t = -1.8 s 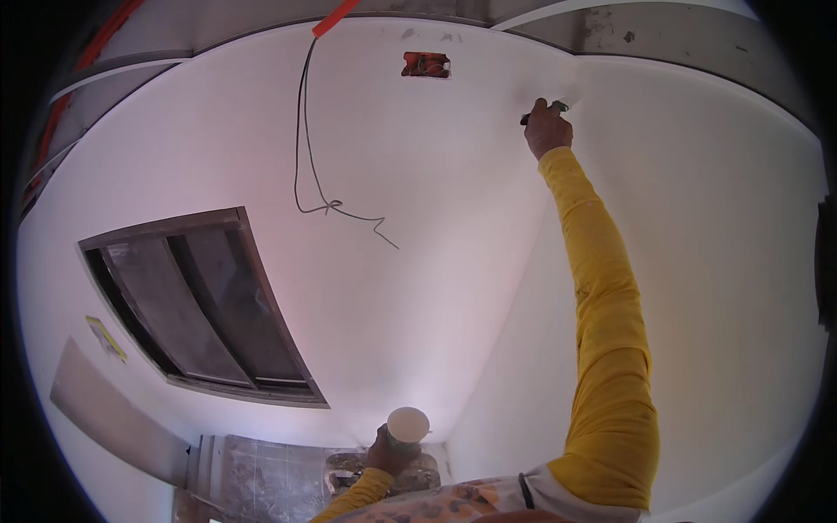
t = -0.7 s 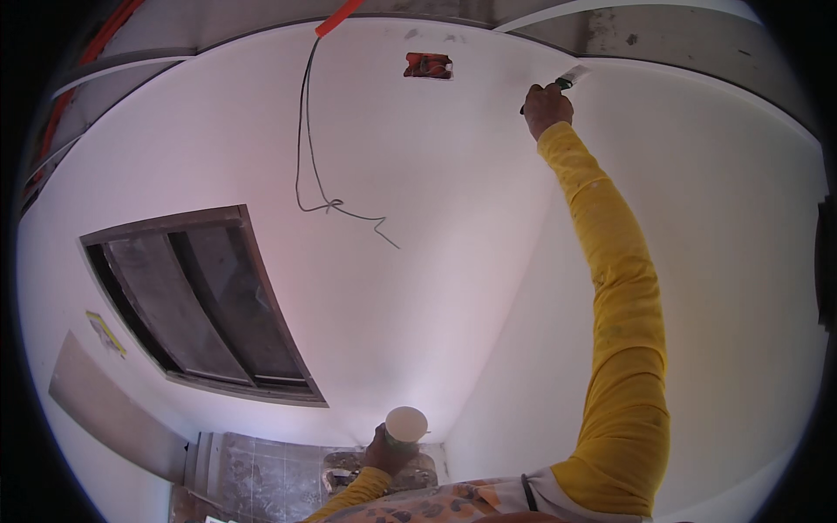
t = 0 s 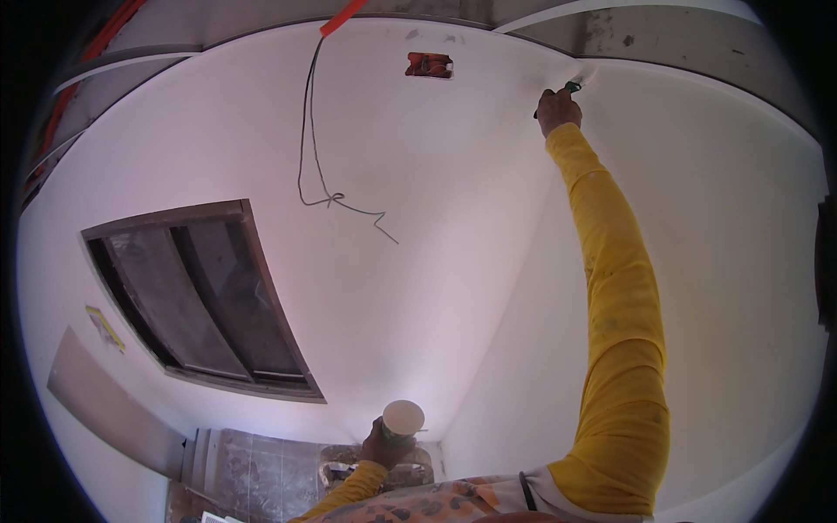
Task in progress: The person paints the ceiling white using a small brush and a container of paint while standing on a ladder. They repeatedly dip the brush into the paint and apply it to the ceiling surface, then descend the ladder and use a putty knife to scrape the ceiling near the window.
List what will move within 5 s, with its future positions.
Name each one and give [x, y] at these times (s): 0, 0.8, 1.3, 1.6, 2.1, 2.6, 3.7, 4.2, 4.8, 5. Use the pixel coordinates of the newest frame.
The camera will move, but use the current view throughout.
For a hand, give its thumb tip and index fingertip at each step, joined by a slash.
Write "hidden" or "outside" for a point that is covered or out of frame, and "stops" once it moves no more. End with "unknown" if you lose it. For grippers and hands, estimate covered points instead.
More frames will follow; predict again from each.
green-handled paintbrush: [569, 89] [531, 112] [574, 137] [571, 121] [579, 89] [577, 83] [555, 100] [558, 91] [523, 158] [557, 100]
right hand: [546, 108]/[555, 99] [531, 114]/[534, 115] [577, 126]/[571, 137] [576, 107]/[576, 107] [574, 93]/[581, 88] [570, 92]/[574, 90] [555, 102]/[555, 98] [543, 102]/[548, 103] [531, 162]/[533, 159] [536, 119]/[541, 117]

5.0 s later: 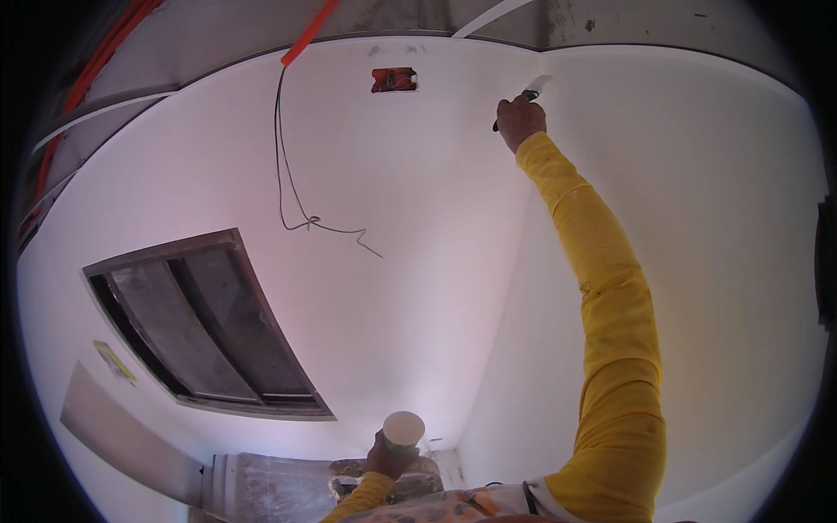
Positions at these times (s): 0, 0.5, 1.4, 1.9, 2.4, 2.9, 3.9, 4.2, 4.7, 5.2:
green-handled paintbrush: [526, 97] [541, 108] [599, 94] [533, 115] [567, 114] [569, 129] [415, 423] [431, 427] [492, 376] [551, 162]
right hand: [507, 118]/[512, 116] [521, 122]/[524, 118] [580, 95]/[587, 92] [524, 145]/[525, 136] [543, 140]/[550, 135] [547, 153]/[557, 145] [418, 414]/[420, 416] [447, 411]/[446, 415] [524, 383]/[510, 379] [550, 177]/[554, 167]

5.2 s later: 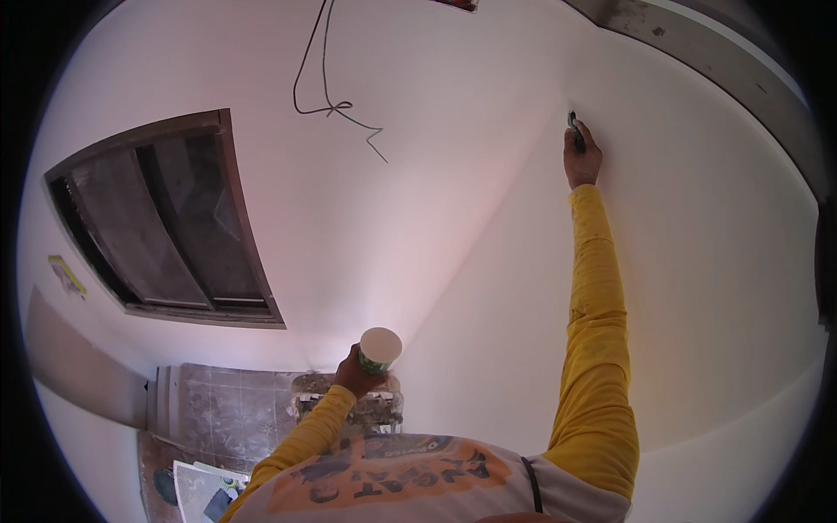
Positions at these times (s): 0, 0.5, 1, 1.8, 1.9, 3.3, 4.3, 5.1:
green-handled paintbrush: [573, 122] [585, 77] [501, 210] [571, 80] [565, 91] [396, 340] [504, 224] [475, 253]
green and white paint cup: [378, 350] [378, 352] [380, 351] [380, 353] [380, 354] [384, 356] [369, 357] [357, 359]
right hand: [568, 134]/[574, 126] [585, 77]/[588, 70] [495, 219]/[499, 214] [561, 90]/[569, 84] [551, 106]/[561, 102] [401, 336]/[399, 336] [493, 239]/[497, 233] [545, 133]/[546, 134]

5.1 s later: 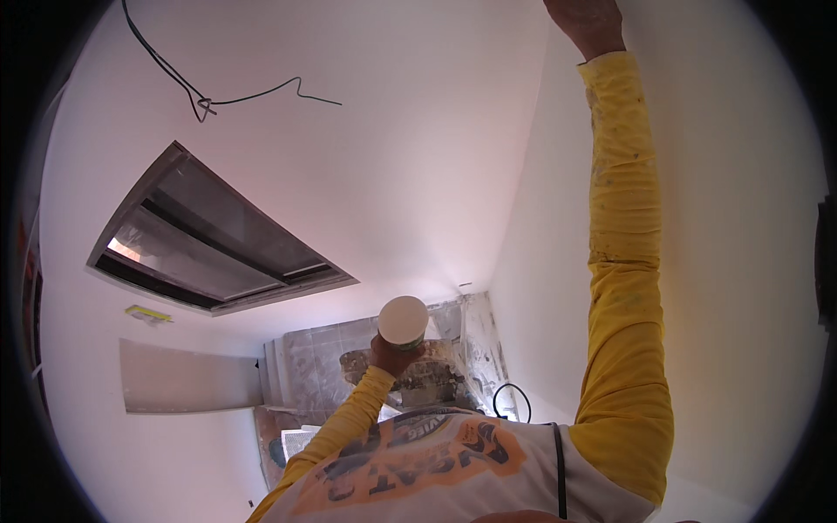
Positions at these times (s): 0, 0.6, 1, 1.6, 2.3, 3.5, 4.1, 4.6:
green-handled paintbrush: [523, 166] [514, 187] [554, 72] [515, 203] [509, 193] [533, 169] [500, 346] [463, 367]
green and white paint cup: [403, 323] [399, 327] [403, 325] [397, 326] [397, 327] [396, 326] [409, 314] [426, 317]
right hand: outside [498, 200]/[504, 195] [557, 86]/[551, 82] [512, 201]/[513, 197] [492, 202]/[496, 199] [530, 163]/[526, 166] [518, 348]/[511, 341] [506, 384]/[494, 371]

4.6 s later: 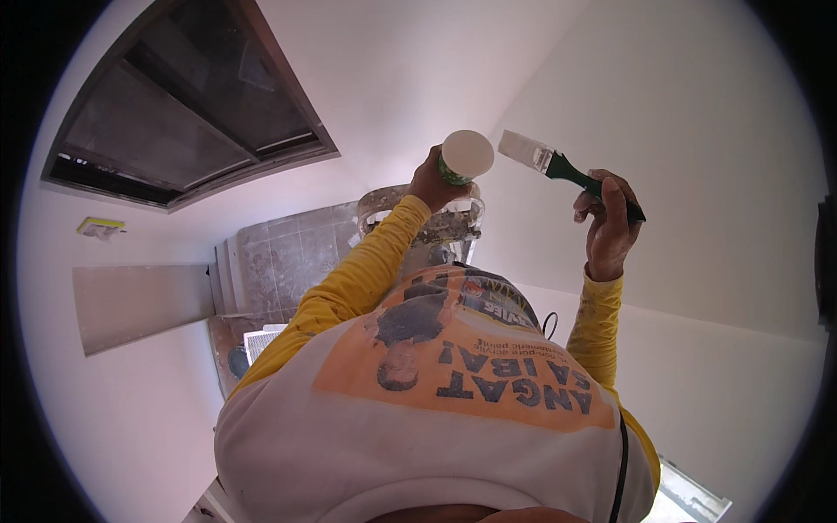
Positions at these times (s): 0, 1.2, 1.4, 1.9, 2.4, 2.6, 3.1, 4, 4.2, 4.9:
green-handled paintbrush: [562, 169] [409, 187] [400, 191] [406, 189] [418, 181] [420, 175] [423, 176] [405, 170] [408, 169] [437, 137]
green and white paint cup: [464, 158] [421, 172] [413, 177] [419, 174] [431, 166] [432, 164] [434, 164] [426, 160] [427, 161] [427, 168]
wide metal putty knife: hidden hidden hidden [467, 304] [652, 196] [761, 165] [679, 172] [427, 267] hidden hidden
left hand: [471, 188]/[448, 151] [445, 200]/[441, 178] [444, 207]/[434, 172] [440, 208]/[436, 189] [447, 196]/[439, 176] [446, 196]/[439, 176] [447, 195]/[437, 170] [446, 196]/[440, 178] [445, 191]/[437, 166] [452, 191]/[435, 152]
right hand: [608, 181]/[589, 174] [430, 279]/[440, 275] [430, 268]/[433, 268] [479, 307]/[483, 307] [661, 198]/[663, 209] [749, 175]/[743, 175] [670, 186]/[667, 192] [436, 288]/[442, 278] [457, 257]/[461, 251] [433, 158]/[441, 148]

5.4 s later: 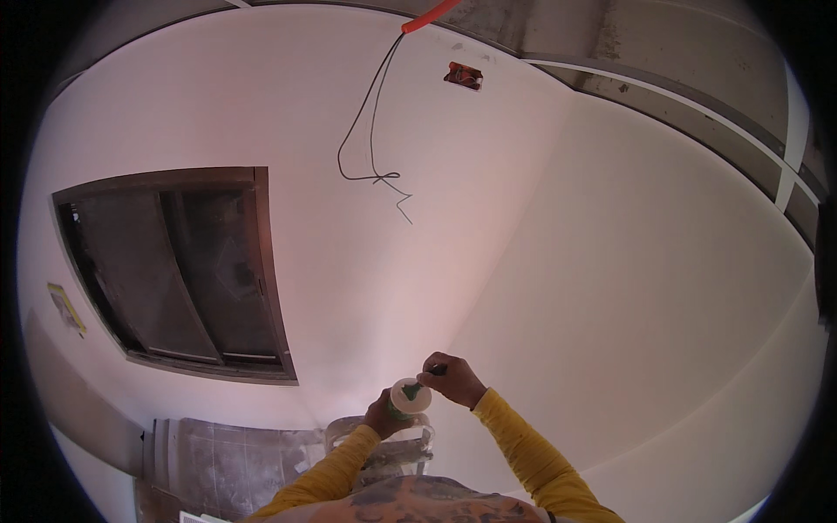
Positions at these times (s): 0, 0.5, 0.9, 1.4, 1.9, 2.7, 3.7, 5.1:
green-handled paintbrush: [416, 387] [428, 385] [461, 387] [454, 382] [453, 394] [526, 131] [447, 56] [506, 73]
right hand: [421, 375]/[424, 373] [448, 385]/[447, 382] [483, 380]/[479, 377] [475, 361]/[474, 369] [482, 379]/[472, 393] [545, 158]/[539, 144] [448, 63]/[449, 54] [502, 77]/[504, 68]

